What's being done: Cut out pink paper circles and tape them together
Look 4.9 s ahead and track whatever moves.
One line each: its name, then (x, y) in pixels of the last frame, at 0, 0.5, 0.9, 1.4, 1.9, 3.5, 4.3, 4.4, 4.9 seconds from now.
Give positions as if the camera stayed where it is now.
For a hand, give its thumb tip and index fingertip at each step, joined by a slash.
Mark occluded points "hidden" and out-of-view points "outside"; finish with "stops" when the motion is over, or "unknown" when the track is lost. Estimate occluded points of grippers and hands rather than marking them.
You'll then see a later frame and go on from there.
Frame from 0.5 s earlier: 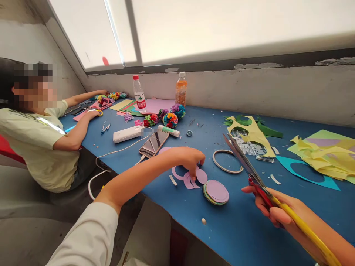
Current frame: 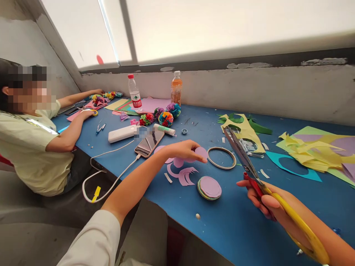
scissors with red and yellow handles: (256, 181) (263, 179) (279, 184) (283, 189) (262, 197) hidden (253, 200) (252, 198) (254, 197)
taped chain of pink paper circles: (191, 156) (193, 160) (228, 159) (234, 189) (225, 196) (208, 136) (205, 136) (206, 136) (210, 139)
left hand: (210, 162)/(197, 157) (207, 151)/(208, 147) (215, 143)/(209, 136) (231, 189)/(232, 180) (229, 201)/(225, 201) (208, 135)/(205, 134) (209, 137)/(208, 139) stops
right hand: (247, 184)/(239, 186) (258, 180)/(241, 182) (245, 187)/(251, 187) (246, 189)/(251, 189) (232, 198)/(237, 195) unknown

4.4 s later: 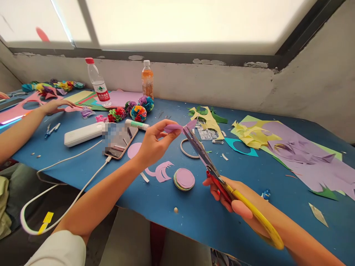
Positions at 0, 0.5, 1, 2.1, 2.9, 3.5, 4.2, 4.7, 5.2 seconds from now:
taped chain of pink paper circles: (179, 128) (182, 131) (179, 131) (187, 147) (188, 150) (188, 150) (187, 149) (187, 149) (180, 140)
left hand: (182, 129)/(181, 131) (180, 129)/(180, 130) (183, 129)/(182, 130) (194, 148)/(193, 147) (197, 147)/(195, 149) (195, 147)/(193, 149) (194, 145)/(193, 148) (195, 145)/(192, 148) (183, 140)/(184, 140)
right hand: (220, 183)/(205, 187) (223, 181)/(206, 185) (211, 175)/(206, 182) (209, 167)/(205, 185) (209, 167)/(203, 187) (205, 174)/(204, 188) (207, 178)/(205, 191) (207, 185)/(206, 195) (209, 181)/(210, 185)

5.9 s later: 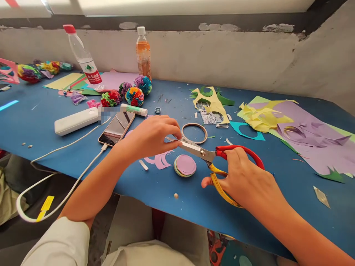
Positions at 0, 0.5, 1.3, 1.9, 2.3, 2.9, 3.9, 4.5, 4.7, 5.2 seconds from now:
scissors with red and yellow handles: (211, 158) (213, 153) (212, 150) (211, 151) (211, 150) stops
taped chain of pink paper circles: (175, 139) (153, 121) (155, 128) (154, 128) (154, 128) (154, 128) (157, 133) (156, 132) stops
left hand: (181, 142)/(180, 141) (161, 102)/(161, 106) (154, 136)/(151, 137) (156, 136)/(154, 138) (155, 138)/(153, 141) (160, 146)/(161, 140) (159, 129)/(159, 133) (157, 136)/(160, 131) (158, 136)/(160, 131) (163, 138)/(164, 140)
right hand: (204, 167)/(221, 157) (205, 162)/(220, 154) (205, 161)/(216, 153) (203, 160)/(215, 156) (203, 160)/(215, 157) (206, 157)/(214, 152) (205, 160)/(214, 152) (207, 158)/(216, 155) (207, 158)/(216, 155) (205, 158)/(215, 153)

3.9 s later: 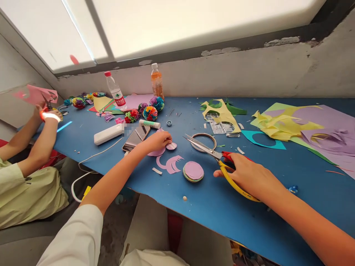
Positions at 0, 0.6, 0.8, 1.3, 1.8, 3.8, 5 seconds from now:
scissors with red and yellow handles: (220, 157) (220, 156) (220, 157) (219, 156) (221, 156) (235, 167) (229, 169)
taped chain of pink paper circles: (169, 143) (167, 143) (167, 143) (167, 141) (170, 144) (189, 153) (178, 160)
left hand: (170, 140)/(170, 143) (168, 145)/(170, 142) (169, 146)/(171, 142) (173, 148)/(175, 150) (173, 154)/(172, 142) (205, 135)/(197, 139) (195, 144)/(190, 149)
right hand: (214, 168)/(224, 161) (215, 166)/(226, 164) (216, 166)/(225, 164) (213, 166)/(225, 162) (215, 166)/(225, 164) (223, 168)/(216, 163) (218, 177)/(212, 170)

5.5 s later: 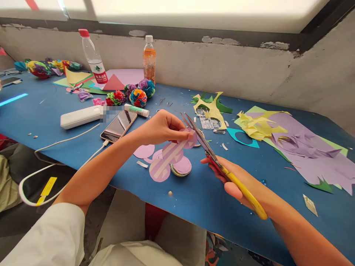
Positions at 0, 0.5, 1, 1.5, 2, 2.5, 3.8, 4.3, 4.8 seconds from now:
scissors with red and yellow handles: (219, 165) (217, 164) (215, 149) stops
taped chain of pink paper circles: (172, 153) (173, 155) (182, 147) (205, 152) (209, 164) (206, 168) (209, 169) (203, 169) (203, 173)
left hand: (195, 136)/(185, 140) (194, 136)/(185, 142) (196, 125)/(189, 128) (201, 131)/(195, 131) (208, 161)/(205, 153) (207, 161)/(203, 166) (213, 166)/(212, 167) (210, 165)/(208, 170) (207, 164)/(208, 170)
right hand: (208, 171)/(202, 163) (207, 170)/(202, 166) (212, 157)/(219, 151) (212, 164)/(208, 151) (214, 163)/(210, 161) (212, 163)/(211, 169) (218, 166)/(214, 173) (214, 168)/(208, 170) (216, 168)/(208, 170)

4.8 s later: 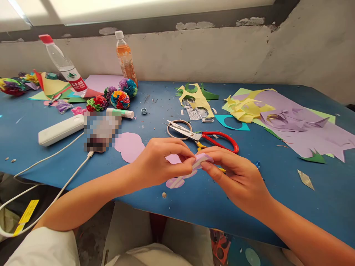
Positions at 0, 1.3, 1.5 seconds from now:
left hand: (192, 158)/(194, 165) (188, 149)/(186, 155) (184, 146)/(184, 152)
right hand: (201, 161)/(195, 164) (198, 157)/(190, 156) (199, 154)/(194, 156)

